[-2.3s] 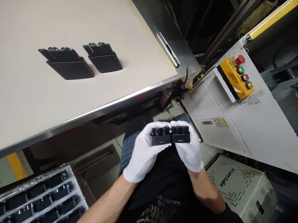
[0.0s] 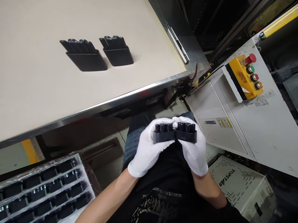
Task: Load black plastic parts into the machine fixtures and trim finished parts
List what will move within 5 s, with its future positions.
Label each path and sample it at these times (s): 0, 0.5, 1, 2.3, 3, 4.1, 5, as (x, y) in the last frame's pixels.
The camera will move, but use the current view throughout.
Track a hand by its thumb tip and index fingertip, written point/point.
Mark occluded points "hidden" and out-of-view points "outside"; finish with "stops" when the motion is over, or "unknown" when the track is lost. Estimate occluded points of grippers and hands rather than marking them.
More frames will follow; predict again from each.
black plastic housing: (164, 133) (166, 133) (166, 132) (155, 135) (154, 133) (158, 134) (158, 132)
black plastic housing: (186, 133) (178, 132) (177, 131) (178, 137) (177, 134) (179, 136) (176, 134)
left hand: (178, 140)/(171, 123) (173, 138)/(176, 116) (173, 138)/(170, 112) (168, 143)/(154, 110) (166, 141)/(150, 110) (171, 139)/(159, 114) (160, 130)/(161, 117)
right hand: (175, 133)/(179, 119) (174, 134)/(176, 112) (173, 139)/(180, 116) (173, 137)/(184, 119) (173, 134)/(183, 117) (178, 136)/(187, 115) (178, 134)/(169, 119)

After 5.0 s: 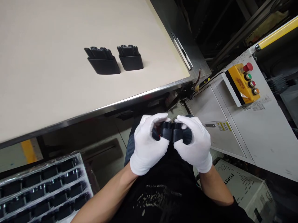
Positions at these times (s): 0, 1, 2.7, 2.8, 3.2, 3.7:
black plastic housing: (164, 131) (156, 136) (148, 142) (139, 145) (63, 12) (87, 27)
black plastic housing: (181, 133) (175, 129) (166, 131) (165, 130) (144, 24) (119, 26)
left hand: (165, 130)/(167, 117) (165, 147)/(162, 129) (155, 147)/(158, 137) (146, 153)/(150, 138) (74, 17)/outside (97, 31)/(106, 22)
right hand: (182, 134)/(176, 119) (176, 126)/(170, 126) (168, 132)/(161, 126) (171, 127)/(161, 125) (138, 22)/(136, 1) (111, 27)/(104, 16)

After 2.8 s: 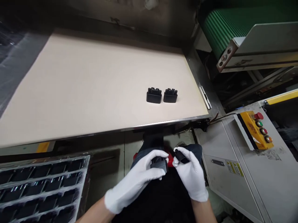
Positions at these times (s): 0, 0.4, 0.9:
black plastic housing: (159, 165) (146, 73) (153, 79)
black plastic housing: (181, 156) (185, 82) (171, 81)
left hand: (164, 175)/(168, 161) (151, 76)/(155, 66) (158, 82)/(163, 78)
right hand: (187, 155)/(178, 150) (182, 81)/(184, 72) (166, 81)/(164, 75)

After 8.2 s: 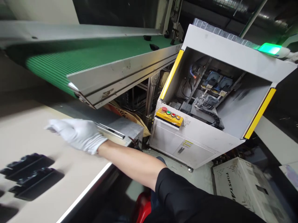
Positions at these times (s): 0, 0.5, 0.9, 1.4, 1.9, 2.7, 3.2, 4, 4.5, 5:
black plastic housing: (5, 212) (5, 212) (5, 212) (5, 212) (5, 212) (5, 212) (5, 212) (5, 212) (5, 212) outside
black plastic housing: hidden (204, 81) (204, 81) (204, 81) (204, 78) (204, 77) (208, 69) (95, 211) hidden hidden
black plastic housing: hidden (218, 87) (218, 87) (218, 87) (218, 83) (218, 82) (218, 82) (156, 160) hidden hidden
right hand: (29, 130)/(40, 131) (199, 171)/(194, 185) (203, 152)/(204, 166) (223, 93)/(226, 92) (212, 84)/(212, 85) (211, 84)/(212, 84) (213, 82)/(214, 82) (149, 169)/(156, 168) unknown

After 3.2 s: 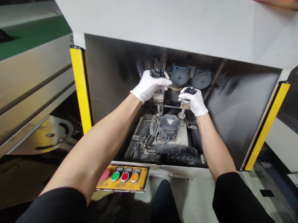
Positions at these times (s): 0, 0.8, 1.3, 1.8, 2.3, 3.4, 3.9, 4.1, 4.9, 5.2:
black plastic housing: hidden hidden hidden hidden hidden (119, 151) (159, 90) (159, 91) stops
black plastic housing: hidden hidden hidden hidden hidden (210, 180) (187, 96) stops
black plastic housing: (189, 93) outside hidden hidden hidden hidden hidden hidden hidden hidden
right hand: (179, 94)/(182, 92) outside unknown

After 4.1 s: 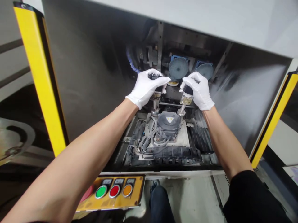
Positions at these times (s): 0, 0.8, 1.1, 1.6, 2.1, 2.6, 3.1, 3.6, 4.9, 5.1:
black plastic housing: (156, 82) (156, 84) (155, 84) (155, 84) (130, 110) hidden hidden hidden hidden hidden
black plastic housing: (189, 89) (189, 89) (188, 89) (188, 89) (182, 102) hidden hidden hidden hidden hidden
left hand: (170, 80)/(162, 81) (163, 71)/(165, 81) (162, 73)/(164, 82) (163, 73)/(164, 83) (120, 149)/(126, 153) unknown
right hand: (182, 74)/(188, 83) (188, 68)/(184, 85) (188, 68)/(182, 86) (190, 68)/(182, 87) (195, 124)/(191, 124) (101, 208)/(105, 188) outside/(105, 221) outside outside unknown

